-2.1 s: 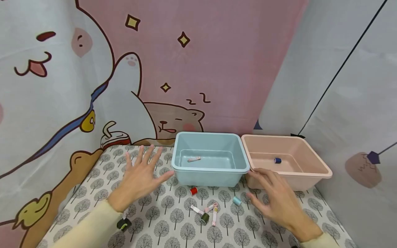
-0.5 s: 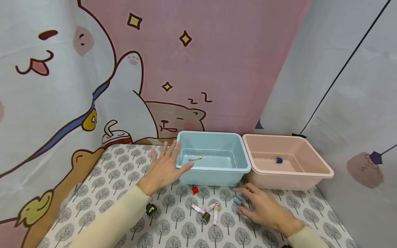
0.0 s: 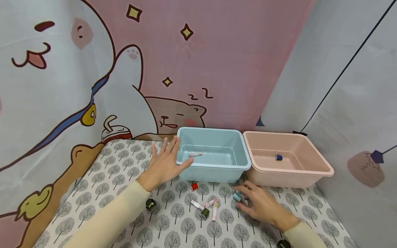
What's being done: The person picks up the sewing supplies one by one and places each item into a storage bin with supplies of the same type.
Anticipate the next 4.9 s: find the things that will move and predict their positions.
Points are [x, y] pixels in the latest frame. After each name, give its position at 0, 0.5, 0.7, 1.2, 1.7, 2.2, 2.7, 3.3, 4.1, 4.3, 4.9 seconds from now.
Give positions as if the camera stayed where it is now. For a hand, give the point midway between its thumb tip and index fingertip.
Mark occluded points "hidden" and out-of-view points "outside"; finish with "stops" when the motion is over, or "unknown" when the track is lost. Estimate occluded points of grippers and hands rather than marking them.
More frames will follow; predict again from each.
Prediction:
light blue thread spool: [237, 197] [238, 197] [237, 197] [237, 196] [239, 192] [245, 185] [254, 170] [263, 153] [267, 136] [267, 134] [262, 137]
right hand: [239, 198] [238, 197] [238, 198] [238, 196] [240, 193] [246, 186] [257, 172] [268, 156] [272, 138] [271, 136] [268, 135]

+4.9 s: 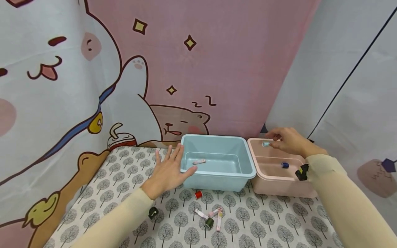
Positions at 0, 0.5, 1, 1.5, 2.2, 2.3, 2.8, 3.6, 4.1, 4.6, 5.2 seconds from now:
right hand: [273, 142] [270, 142] [269, 145] [266, 157] [255, 173] [253, 177] [242, 196] [226, 222] stops

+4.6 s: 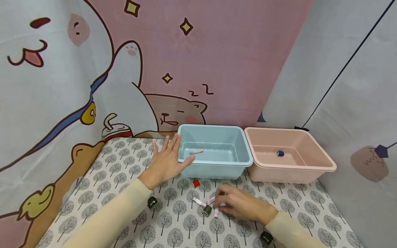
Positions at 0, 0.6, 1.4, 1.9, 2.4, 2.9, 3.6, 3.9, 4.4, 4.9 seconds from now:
pale pink clip with yellow ornament: [216, 209] [217, 210] [219, 200] [222, 188] [224, 174] [224, 157] [221, 137] [219, 132] [216, 127] [216, 127]
right hand: [221, 210] [223, 211] [226, 202] [228, 191] [231, 177] [230, 158] [227, 139] [225, 134] [221, 129] [221, 128]

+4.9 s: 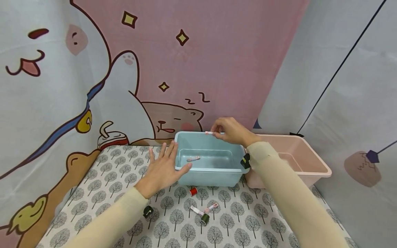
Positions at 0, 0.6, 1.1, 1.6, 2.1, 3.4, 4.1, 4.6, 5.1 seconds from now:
pale pink clip with yellow ornament: [212, 133] [209, 161] stops
right hand: [217, 134] [219, 135] [219, 137] [219, 143] [217, 151] [215, 182] [215, 200] [215, 207] [214, 209]

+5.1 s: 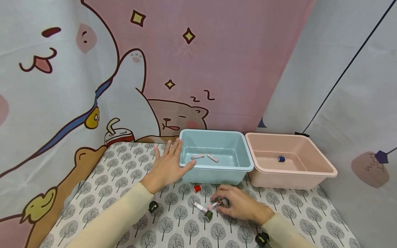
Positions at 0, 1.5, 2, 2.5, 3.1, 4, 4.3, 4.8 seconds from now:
pink clip with pink ornament: [215, 205] [216, 202] [215, 198] [215, 195] [217, 186] [221, 167] [222, 160] [223, 149]
right hand: [218, 206] [220, 204] [220, 200] [221, 197] [223, 189] [227, 170] [229, 163] [230, 152]

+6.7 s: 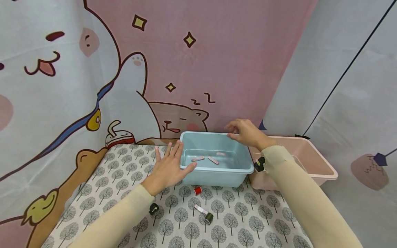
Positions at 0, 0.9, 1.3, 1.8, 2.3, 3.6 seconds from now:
right hand: [231, 133] [230, 137] [228, 142] [226, 150] [225, 160] [218, 195]

